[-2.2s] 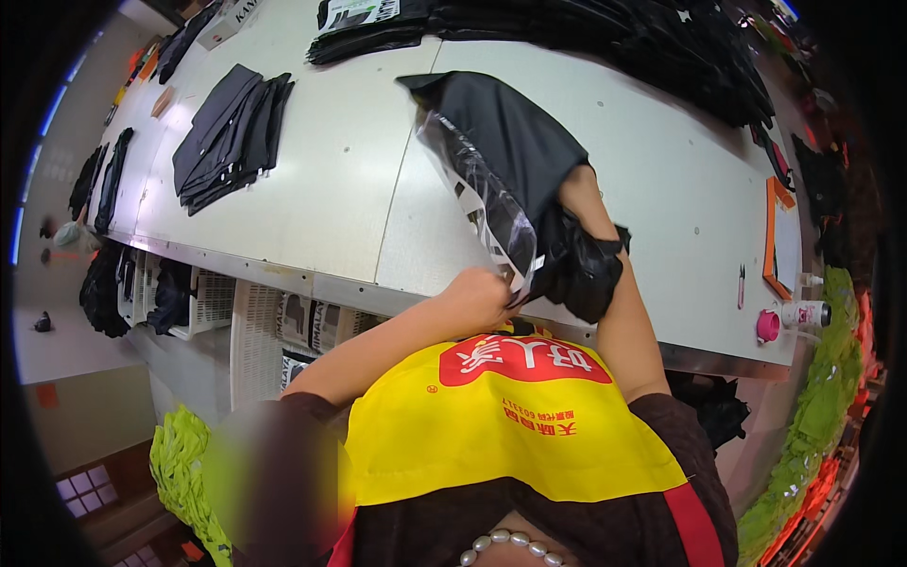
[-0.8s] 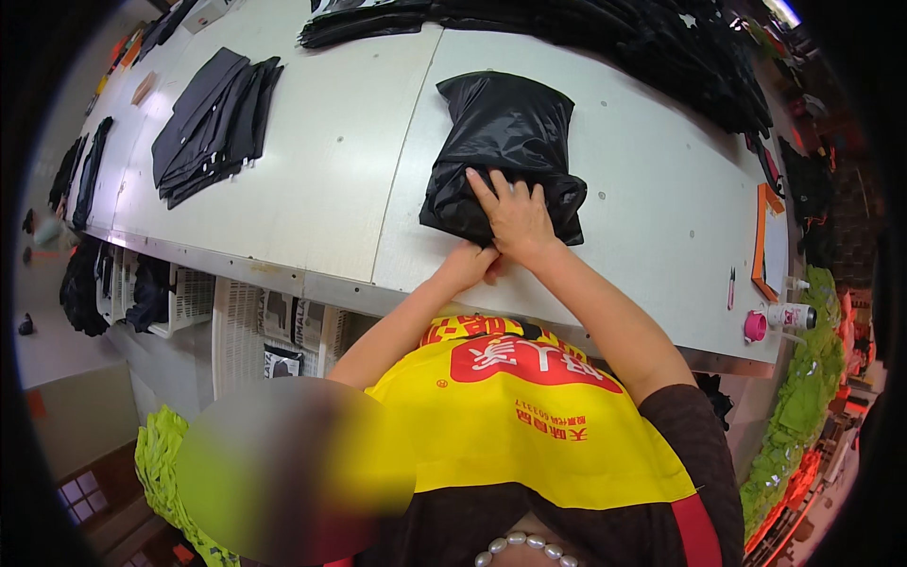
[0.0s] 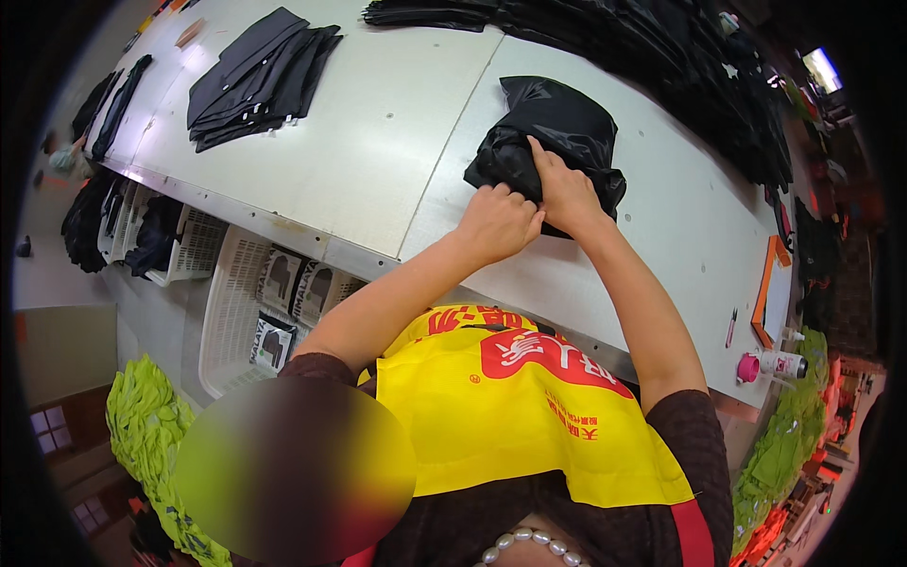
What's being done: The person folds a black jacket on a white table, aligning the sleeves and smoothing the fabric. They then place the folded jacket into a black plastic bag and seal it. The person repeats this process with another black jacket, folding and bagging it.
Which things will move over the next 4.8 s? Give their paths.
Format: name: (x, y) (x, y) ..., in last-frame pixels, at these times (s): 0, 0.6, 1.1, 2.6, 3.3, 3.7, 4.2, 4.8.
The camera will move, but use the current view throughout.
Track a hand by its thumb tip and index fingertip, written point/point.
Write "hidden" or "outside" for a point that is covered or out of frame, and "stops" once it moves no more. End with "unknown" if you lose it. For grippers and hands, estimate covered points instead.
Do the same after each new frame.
black packaging bag with printed front: (553, 142) (557, 139) (552, 140) (550, 145) (546, 146) (542, 150) (540, 153) (533, 166)
folded black jacket: (517, 167) (529, 168) (509, 189) (530, 188) (522, 184) (505, 177) (509, 184) (491, 204)
left hand: (538, 217)/(522, 217) (509, 209)/(510, 205) (494, 217)/(493, 218) (514, 224)/(506, 218) (535, 235)/(522, 228) (559, 231)/(556, 228) (553, 241)/(551, 235) (543, 259)/(536, 253)
right hand: (544, 200)/(534, 137) (558, 197)/(546, 136) (531, 195)/(501, 155) (579, 186)/(553, 160) (572, 180)/(554, 162) (560, 201)/(540, 155) (575, 230)/(563, 203) (555, 246)/(552, 232)

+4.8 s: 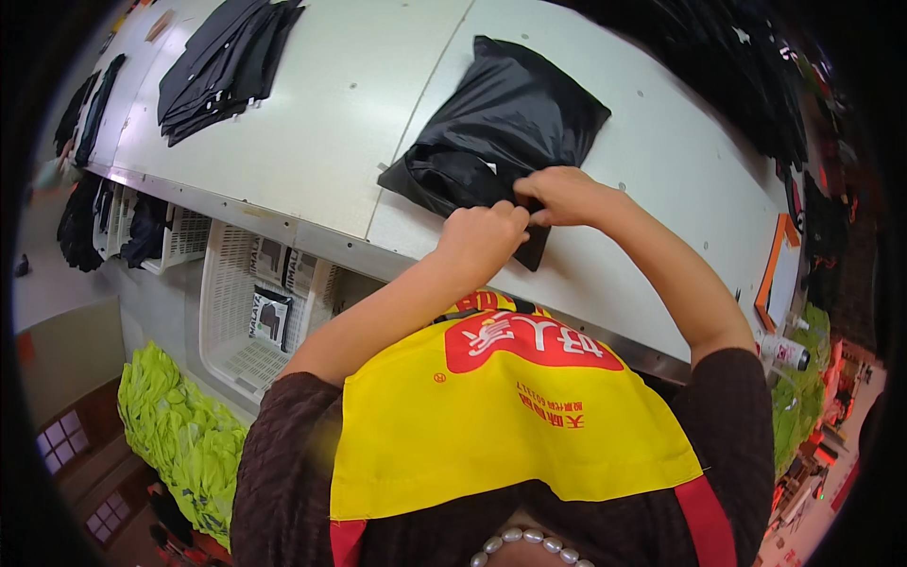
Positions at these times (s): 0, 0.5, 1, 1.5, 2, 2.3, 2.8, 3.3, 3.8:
black packaging bag with printed front: (507, 130) (502, 137) (515, 145) (520, 145) (525, 147) (528, 142) (533, 135) (534, 130) (532, 114)
folded black jacket: (461, 176) (441, 205) (449, 192) (515, 213) (514, 206) (519, 205) (586, 212) hidden hidden
left hand: (519, 236)/(511, 229) (528, 262)/(532, 256) (471, 238)/(467, 230) (488, 209)/(492, 192) (488, 182)/(508, 163) (502, 178)/(516, 165) (541, 167)/(547, 163) (557, 184)/(568, 177) (567, 182)/(569, 171)
right hand: (534, 219)/(532, 204) (473, 204)/(459, 192) (477, 220)/(477, 211) (556, 204)/(564, 187) (545, 202)/(556, 194) (549, 192)/(555, 190) (541, 203)/(544, 191) unknown

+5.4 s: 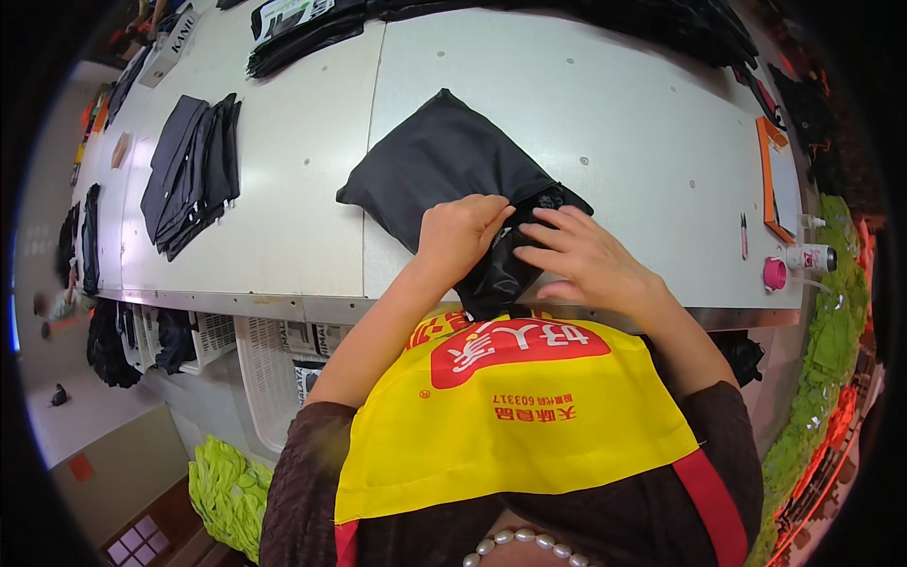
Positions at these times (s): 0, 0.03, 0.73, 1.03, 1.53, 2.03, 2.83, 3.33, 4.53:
black packaging bag with printed front: (451, 181) (456, 182) (455, 194) (449, 191) (454, 194) (456, 196) (451, 196) (442, 201) (444, 207)
left hand: (506, 212)/(501, 206) (510, 211)/(504, 207) (488, 234)/(489, 221) (486, 237)/(483, 231) (491, 258)/(487, 248) (490, 255)/(489, 247) (494, 252)/(493, 246) (494, 254)/(493, 247) (448, 267)/(423, 242)
right hand: (545, 286)/(527, 253) (544, 285)/(526, 253) (512, 270)/(508, 264) (502, 262)/(508, 247) (497, 251)/(503, 236) (557, 194)/(560, 190) (568, 180)/(567, 178) (549, 194)/(551, 191) (469, 269)/(475, 266)

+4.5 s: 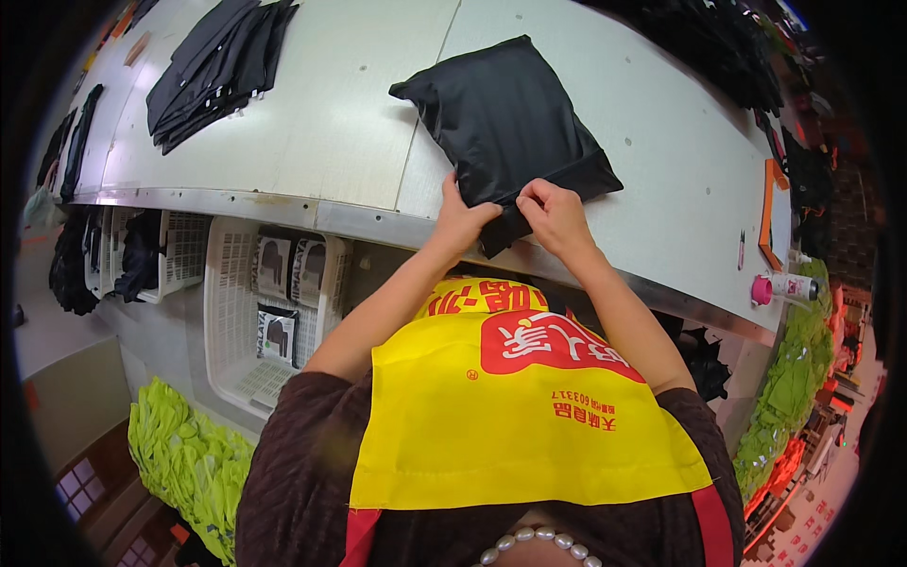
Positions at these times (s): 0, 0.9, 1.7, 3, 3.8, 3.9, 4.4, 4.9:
black packaging bag with printed front: (510, 135) (518, 106) (371, 275) (285, 352) hidden hidden hidden hidden
black hooded jacket with mesh lining: hidden hidden hidden hidden (671, 406) (671, 406) (670, 386) (697, 390)
left hand: (493, 197)/(463, 174) (534, 170)/(505, 139) (347, 301)/(303, 296) (385, 344)/(383, 338) (684, 315)/(705, 294) (687, 314)/(710, 291) stops
right hand: (519, 199)/(523, 200) (594, 198)/(590, 163) (461, 253)/(464, 205) (491, 339)/(500, 327) (605, 398)/(605, 398) (626, 400)/(627, 400) (647, 390)/(657, 398) (673, 395)/(670, 391)

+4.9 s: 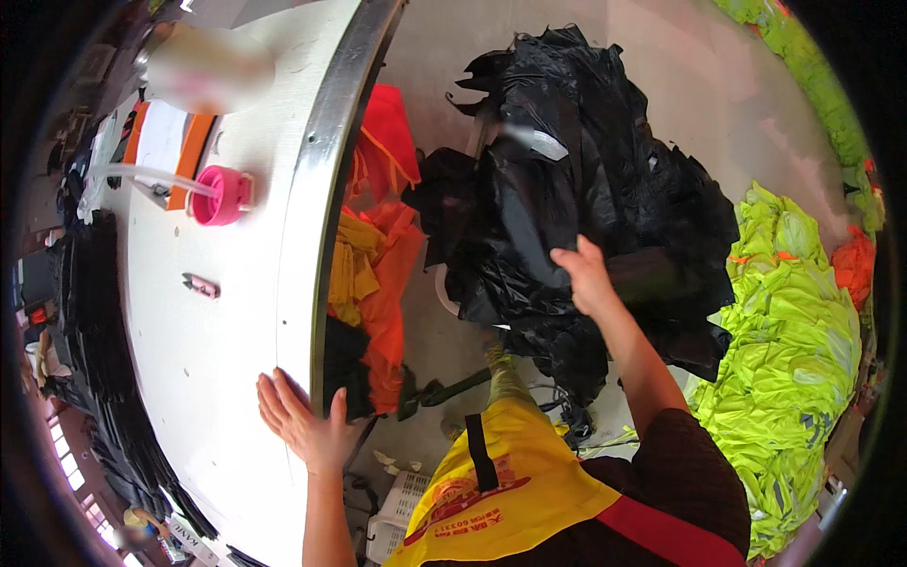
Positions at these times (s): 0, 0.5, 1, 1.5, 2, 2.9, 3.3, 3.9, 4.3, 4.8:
black hooded jacket with mesh lining: (546, 198) outside outside outside outside (266, 529) (267, 524) (240, 528) (250, 490) (224, 503)
left hand: (336, 392)/(274, 371) (344, 475)/(362, 458) (369, 543)/(381, 533) outside outside (299, 558)/outside (298, 557)/(299, 563) (206, 524)/(196, 522) (226, 471)/(207, 464) (162, 436)/(162, 429)
right hand: (552, 254)/(551, 241) outside outside outside unknown

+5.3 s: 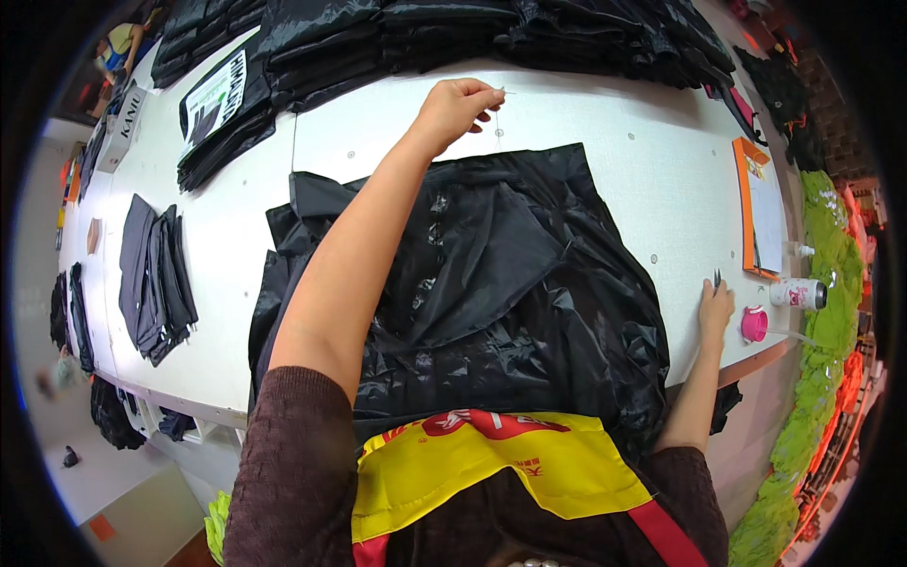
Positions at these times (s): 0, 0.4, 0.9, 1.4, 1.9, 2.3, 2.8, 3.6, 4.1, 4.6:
black hooded jacket with mesh lining: (468, 291) (459, 301) (438, 302) (420, 331) (420, 331) (380, 341) (387, 338) (378, 369) (358, 416) (386, 388)
pink thread snips: (717, 288) (672, 238) (518, 155) (588, 150) (626, 253) (564, 254) (627, 208) (666, 283) stops
left hand: (502, 95)/(501, 103) (510, 89)/(511, 100) (503, 88)/(506, 99) (369, 196)/(364, 204) (230, 475)/(218, 469) (317, 221)/(315, 219) (311, 272)/(298, 266) (403, 355)/(401, 345) (319, 359)/(322, 341) (434, 366)/(439, 357)
right hand: (712, 282)/(729, 282) (681, 226)/(668, 222) (527, 153)/(547, 162) (594, 151)/(597, 163) (608, 251)/(612, 263) (561, 250)/(579, 267) (623, 206)/(626, 218) (453, 332)/(456, 320) (480, 403)/(479, 380) (484, 317)/(482, 299)

